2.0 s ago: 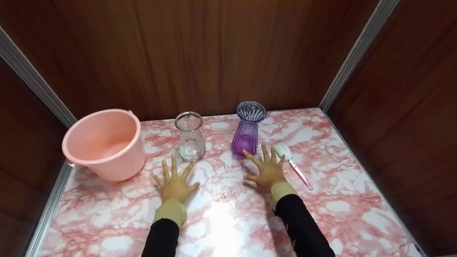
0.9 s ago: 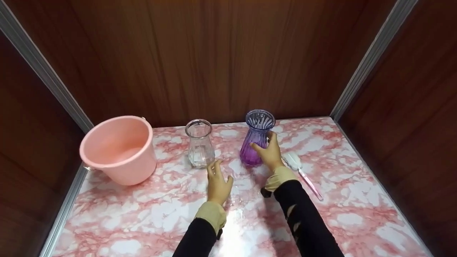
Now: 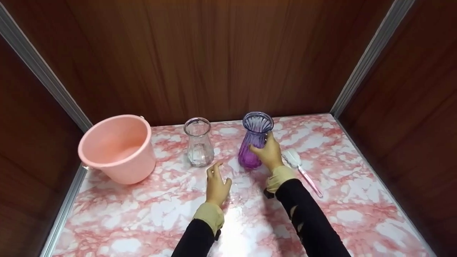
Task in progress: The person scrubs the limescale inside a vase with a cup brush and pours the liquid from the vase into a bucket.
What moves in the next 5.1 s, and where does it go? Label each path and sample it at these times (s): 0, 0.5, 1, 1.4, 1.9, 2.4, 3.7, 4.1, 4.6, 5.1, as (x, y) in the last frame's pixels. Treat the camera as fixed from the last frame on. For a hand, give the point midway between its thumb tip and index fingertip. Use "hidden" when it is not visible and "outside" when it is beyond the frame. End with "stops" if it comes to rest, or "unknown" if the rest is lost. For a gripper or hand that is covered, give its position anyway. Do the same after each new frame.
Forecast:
purple glass vase: (254, 141) (252, 148) (246, 155) (239, 160) (227, 168) (223, 171) stops
right hand: (260, 137) (257, 145) (251, 153) (244, 159) (233, 165) (228, 170) (237, 173) (261, 168) (291, 166) (304, 172)

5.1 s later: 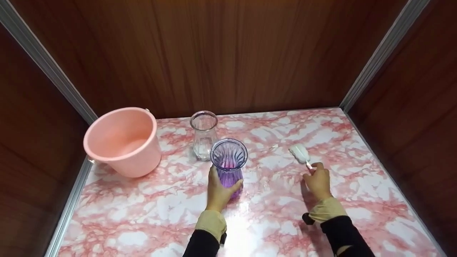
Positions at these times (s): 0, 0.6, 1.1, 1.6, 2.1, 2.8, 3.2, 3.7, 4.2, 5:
white sponge cup brush with pink handle: (308, 166) (309, 167) (309, 166) (310, 167) (305, 166) (301, 155) (293, 152) (293, 152) (295, 151) (285, 154)
right hand: (313, 168) (320, 171) (321, 174) (320, 173) (314, 170) (308, 152) (306, 150) (302, 140) (307, 144) (317, 137)

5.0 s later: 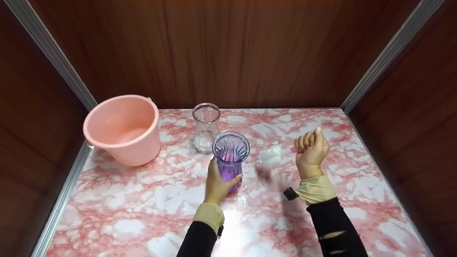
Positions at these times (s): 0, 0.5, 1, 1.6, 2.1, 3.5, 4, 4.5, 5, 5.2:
white sponge cup brush with pink handle: (288, 151) (284, 143) (274, 138) (249, 148) (248, 152) (232, 155) (232, 156) (234, 156) (230, 157) (228, 158)
right hand: (320, 135) (322, 133) (317, 133) (280, 137) (274, 139) (235, 147) (237, 149) (240, 150) (232, 145) (231, 146)

